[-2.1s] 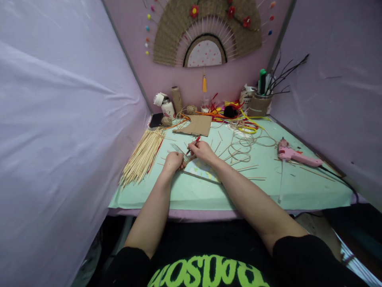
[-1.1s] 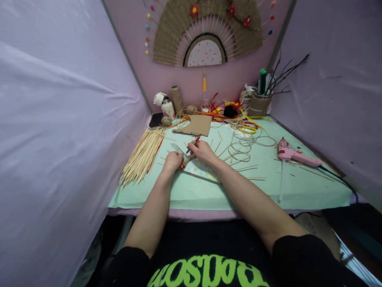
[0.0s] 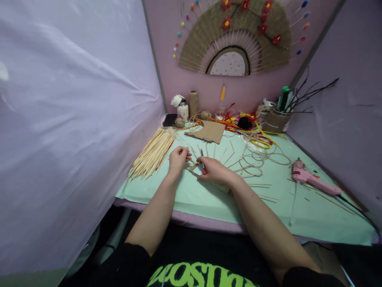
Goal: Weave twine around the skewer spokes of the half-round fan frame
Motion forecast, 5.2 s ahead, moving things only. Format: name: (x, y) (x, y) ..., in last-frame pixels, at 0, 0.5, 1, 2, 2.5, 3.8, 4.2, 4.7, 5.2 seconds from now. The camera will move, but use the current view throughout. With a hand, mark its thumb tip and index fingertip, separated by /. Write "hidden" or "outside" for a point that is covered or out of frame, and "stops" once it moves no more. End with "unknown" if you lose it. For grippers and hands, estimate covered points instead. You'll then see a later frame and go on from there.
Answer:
red pen: (203, 162) (206, 161) (205, 161) (205, 159) (207, 147) stops
left hand: (188, 147)/(189, 153) (190, 156)/(185, 150) stops
right hand: (199, 178)/(196, 163) (199, 174)/(200, 162) (198, 175)/(200, 163) (199, 174)/(198, 157) (201, 145)/(199, 150) (201, 147)/(200, 155) stops

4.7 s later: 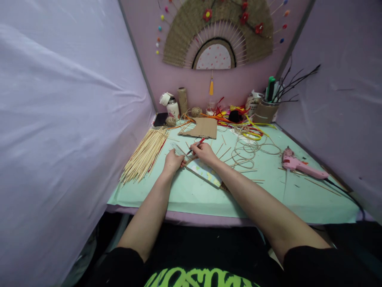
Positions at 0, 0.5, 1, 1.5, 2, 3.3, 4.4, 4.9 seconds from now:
red pen: (196, 147) (196, 147) (196, 147) (199, 145) (200, 161) stops
clear plastic ruler: (178, 151) (178, 152) (178, 152) (174, 148) (170, 150) (177, 149) stops
left hand: (184, 156)/(178, 149) (185, 157)/(177, 149) (184, 156)/(176, 149) (179, 151)/(168, 145) (175, 153)/(165, 146) (182, 155)/(172, 146) stops
right hand: (192, 146)/(191, 153) (192, 146)/(191, 153) (192, 146)/(192, 153) (193, 142)/(189, 144) (196, 173)/(195, 163) (195, 168)/(196, 162) stops

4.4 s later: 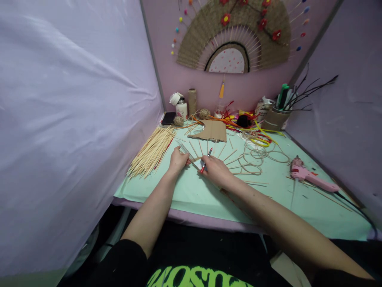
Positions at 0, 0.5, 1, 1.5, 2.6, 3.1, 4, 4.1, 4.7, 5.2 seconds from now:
red pen: (206, 161) (206, 160) (203, 146) (202, 148) (202, 148) (203, 149) (202, 149) (202, 149) (202, 149) (200, 151)
left hand: (188, 155)/(180, 146) (189, 156)/(180, 147) (189, 156)/(180, 147) (189, 156)/(180, 147) (190, 155)/(181, 147) (190, 155)/(180, 147) (186, 155)/(175, 150) stops
right hand: (202, 169)/(202, 164) (201, 169)/(203, 163) (199, 142)/(195, 148) (199, 146)/(195, 151) (198, 146)/(195, 152) (198, 146)/(195, 152) (198, 147)/(195, 152) (198, 147)/(195, 152) (198, 147)/(194, 152) (194, 150)/(193, 155)

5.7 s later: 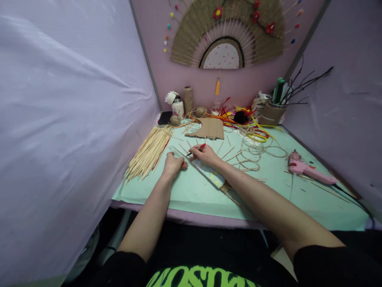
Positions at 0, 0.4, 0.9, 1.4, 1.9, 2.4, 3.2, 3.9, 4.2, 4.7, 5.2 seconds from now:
red pen: (196, 151) (196, 150) (197, 150) (196, 150) (198, 148) (217, 153) (218, 171) (233, 147) (227, 149) (225, 150) (222, 151)
clear plastic ruler: (178, 154) (178, 154) (178, 154) (178, 154) (172, 149) (169, 149) (178, 144) (198, 148) (200, 149) stops
half-round cardboard fan frame with skewer spokes: (209, 172) (209, 172) (209, 172) (209, 172) (209, 172) (209, 169) (201, 177) (208, 175) stops
left hand: (183, 159)/(173, 152) (184, 159)/(173, 152) (183, 159)/(173, 152) (183, 159)/(173, 152) (177, 152)/(167, 146) (171, 147)/(159, 143) (182, 146)/(170, 136) (198, 151)/(196, 140) (199, 153)/(197, 143) (200, 155)/(199, 145) (200, 155)/(199, 147)
right hand: (190, 149)/(190, 155) (191, 149)/(190, 154) (192, 149)/(190, 154) (192, 149)/(189, 154) (192, 147)/(191, 154) (203, 162)/(210, 155) (217, 188)/(211, 174) (228, 142)/(220, 142) (219, 146)/(216, 147) (217, 149)/(215, 150) (215, 150)/(212, 152)

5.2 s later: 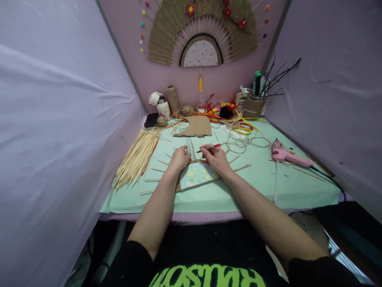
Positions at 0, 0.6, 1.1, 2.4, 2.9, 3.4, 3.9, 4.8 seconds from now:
red pen: (209, 148) (207, 150) (206, 151) (207, 151) (222, 144) (223, 145) (221, 146) (218, 147)
clear plastic ruler: (190, 149) (191, 149) (190, 149) (190, 149) (195, 143) (199, 148) stops
left hand: (189, 155)/(188, 146) (189, 155)/(188, 146) (189, 155)/(188, 146) (189, 155)/(187, 146) (195, 145)/(193, 134) (195, 151)/(194, 144) stops
right hand: (202, 148)/(200, 150) (202, 148)/(200, 157) (201, 149)/(199, 158) (203, 149)/(200, 157) (219, 140)/(212, 141) (218, 142)/(212, 144) (216, 142)/(211, 145) (214, 144)/(209, 147)

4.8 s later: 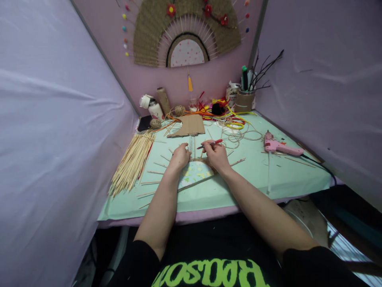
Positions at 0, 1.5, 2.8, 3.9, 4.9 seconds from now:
red pen: (210, 144) (206, 148) (213, 142) (218, 156) (217, 147)
clear plastic ruler: (192, 147) (192, 147) (192, 146) (200, 149) (201, 148)
left hand: (189, 152)/(187, 144) (189, 153)/(188, 145) (188, 146)/(186, 139) (195, 151)/(196, 144) (196, 152)/(196, 145)
right hand: (205, 142)/(201, 146) (202, 147)/(200, 156) (209, 141)/(203, 144) (213, 154)/(209, 158) (213, 146)/(209, 150)

